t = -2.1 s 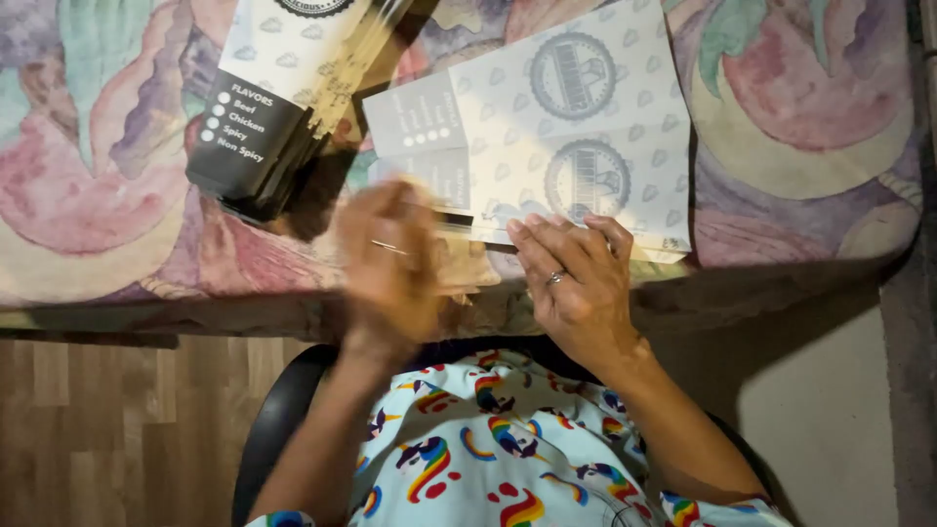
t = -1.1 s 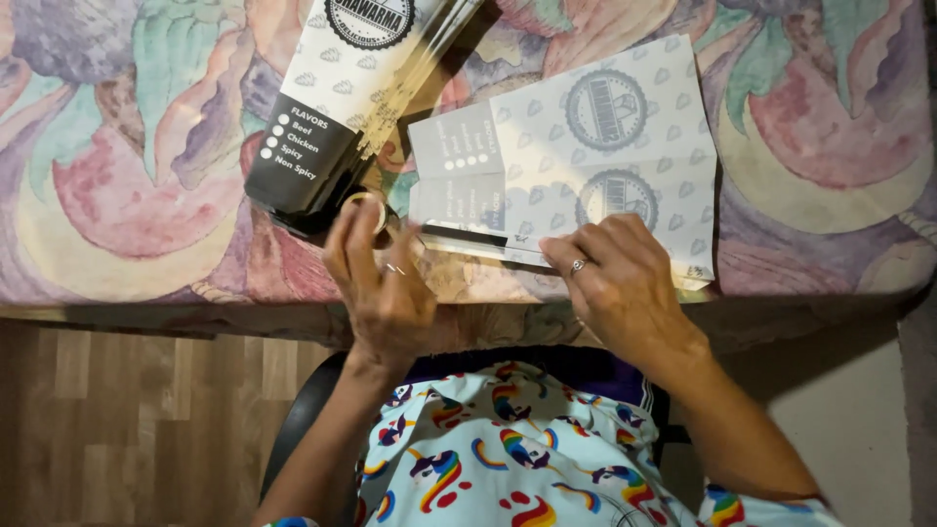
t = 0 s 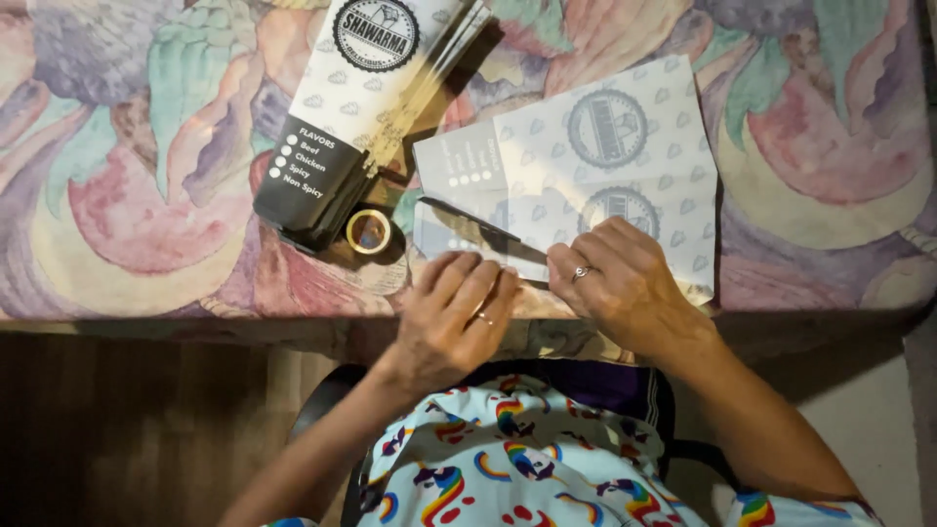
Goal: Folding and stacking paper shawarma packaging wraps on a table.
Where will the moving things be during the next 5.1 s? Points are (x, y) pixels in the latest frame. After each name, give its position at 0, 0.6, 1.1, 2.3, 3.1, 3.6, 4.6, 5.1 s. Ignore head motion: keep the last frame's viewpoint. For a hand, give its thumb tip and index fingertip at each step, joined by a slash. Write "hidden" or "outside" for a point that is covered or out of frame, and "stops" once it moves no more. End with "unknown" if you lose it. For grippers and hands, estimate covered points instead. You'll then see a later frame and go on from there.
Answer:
printed paper shawarma wrap: (577, 187) (577, 179) (579, 173) (578, 206) (570, 219) stops
left hand: (516, 287)/(517, 275) (525, 288)/(514, 266) (523, 282)/(511, 253) (536, 274)/(514, 243) (468, 220)/(475, 221) (471, 223)/(475, 228) (474, 235)/(487, 224) (476, 221)/(488, 217)
right hand: (542, 259)/(566, 264) (550, 241)/(555, 247) (544, 236)/(554, 259) (573, 230)/(571, 224) (563, 246)/(565, 247) (648, 266)/(646, 270) (641, 276)/(648, 261) (648, 264)/(649, 259)

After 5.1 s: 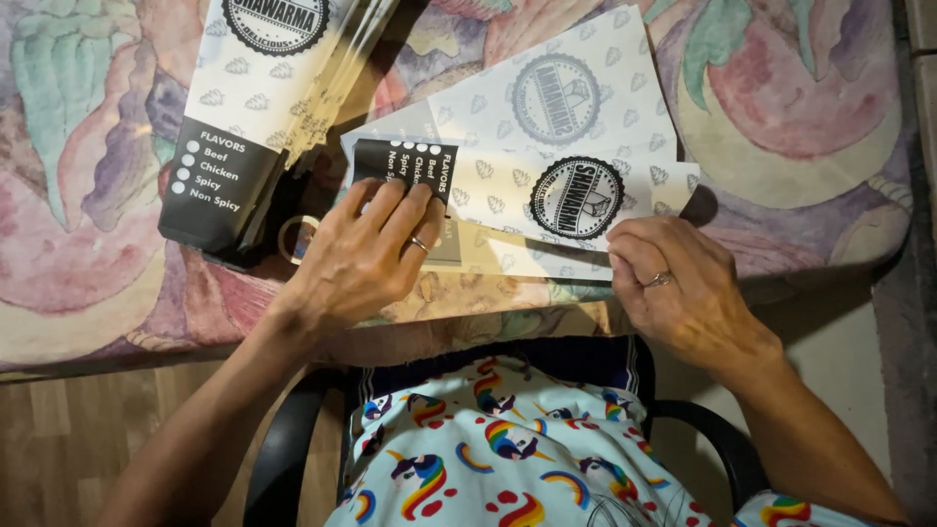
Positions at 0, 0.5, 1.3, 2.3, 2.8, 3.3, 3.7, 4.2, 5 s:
left hand: (419, 218)/(433, 212) (418, 212)/(433, 210) (415, 236)/(429, 226) (427, 256)/(447, 216) (449, 252)/(475, 224) (531, 323)/(517, 226) (517, 300)/(532, 230) (515, 297)/(515, 241) (483, 279)/(535, 235)
right hand: (606, 250)/(609, 244) (597, 273)/(597, 266) (603, 265)/(599, 260) (621, 264)/(602, 255) (617, 256)/(598, 255) (577, 297)/(592, 257) (570, 299)/(567, 254) (312, 280)/(293, 245) (450, 189)/(429, 172)

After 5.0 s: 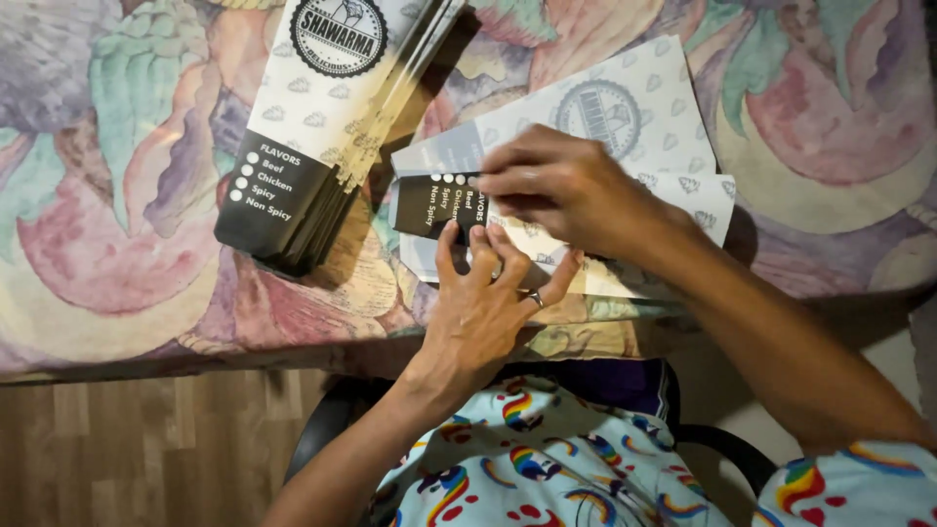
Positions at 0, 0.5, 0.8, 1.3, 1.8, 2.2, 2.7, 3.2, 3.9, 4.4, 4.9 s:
printed paper shawarma wrap: (564, 231) (552, 229) (556, 224) (553, 230) (554, 234) (556, 226) (554, 238) (552, 224) (559, 226) (559, 214) (322, 111)
left hand: (521, 294)/(577, 252) (534, 307)/(573, 260) (562, 301)/(579, 252) (525, 297)/(573, 253) (522, 277)/(576, 253) (537, 317)/(577, 252) (528, 292)/(572, 261) (544, 321)/(579, 249) (521, 260)/(578, 248) (505, 268)/(597, 227) (334, 157)/(287, 127)
right hand: (496, 206)/(478, 190) (550, 207)/(541, 199) (681, 200)/(670, 181) (502, 191)/(466, 186) (488, 197)/(461, 195) (637, 198)/(610, 172) (427, 203)/(404, 205) (679, 258)/(663, 242) (598, 187)/(603, 157) (742, 170)/(745, 155) (732, 175)/(762, 140)

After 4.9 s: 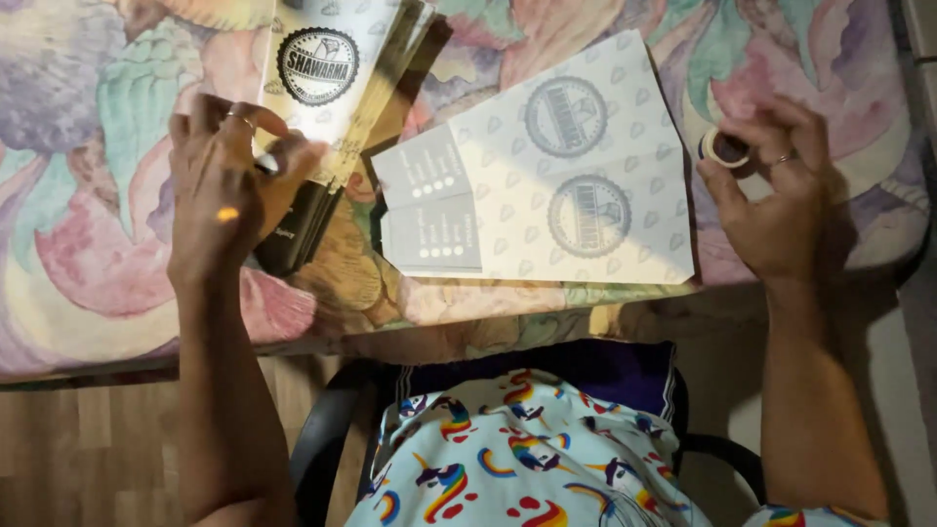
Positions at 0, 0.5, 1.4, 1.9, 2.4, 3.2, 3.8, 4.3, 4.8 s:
printed paper shawarma wrap: (305, 117) (303, 114) (307, 102) (315, 92) (316, 98) (318, 99) (319, 96) (305, 116) (305, 116)
left hand: (318, 160)/(273, 133) (346, 180)/(280, 123) (372, 126)/(237, 28) (370, 130)/(273, 20) (376, 123)/(267, 24) (376, 128)/(308, 76) (377, 125)/(266, 24) (483, 207)/(474, 171) (509, 275)/(492, 249)
right hand: (703, 160)/(726, 123) (626, 230)/(636, 208) (599, 279)/(613, 250) (601, 278)/(614, 249) (600, 278)/(611, 249) (601, 277)/(612, 248) (598, 278)/(611, 250) stops

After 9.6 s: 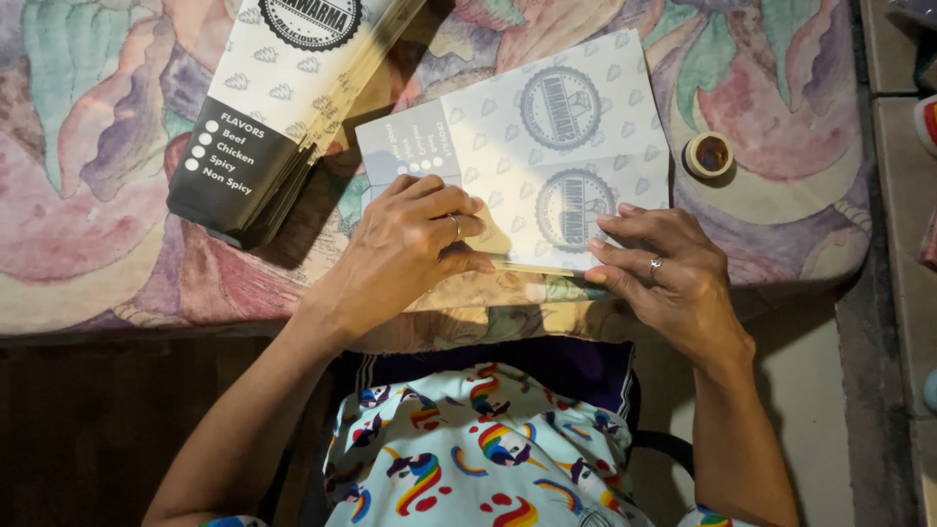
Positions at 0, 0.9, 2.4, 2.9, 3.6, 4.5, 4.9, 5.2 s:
left hand: (495, 269)/(477, 234) (501, 268)/(485, 238) (479, 245)/(491, 242) (482, 242)/(495, 239) (425, 252)/(416, 246) (398, 224)/(381, 234) stops
right hand: (587, 270)/(591, 251) (587, 261)/(593, 250) (586, 258)/(592, 244) (526, 259)/(529, 254) (511, 256)/(517, 260) (512, 246)/(522, 253) (513, 244)/(520, 242) (517, 243)/(523, 241)

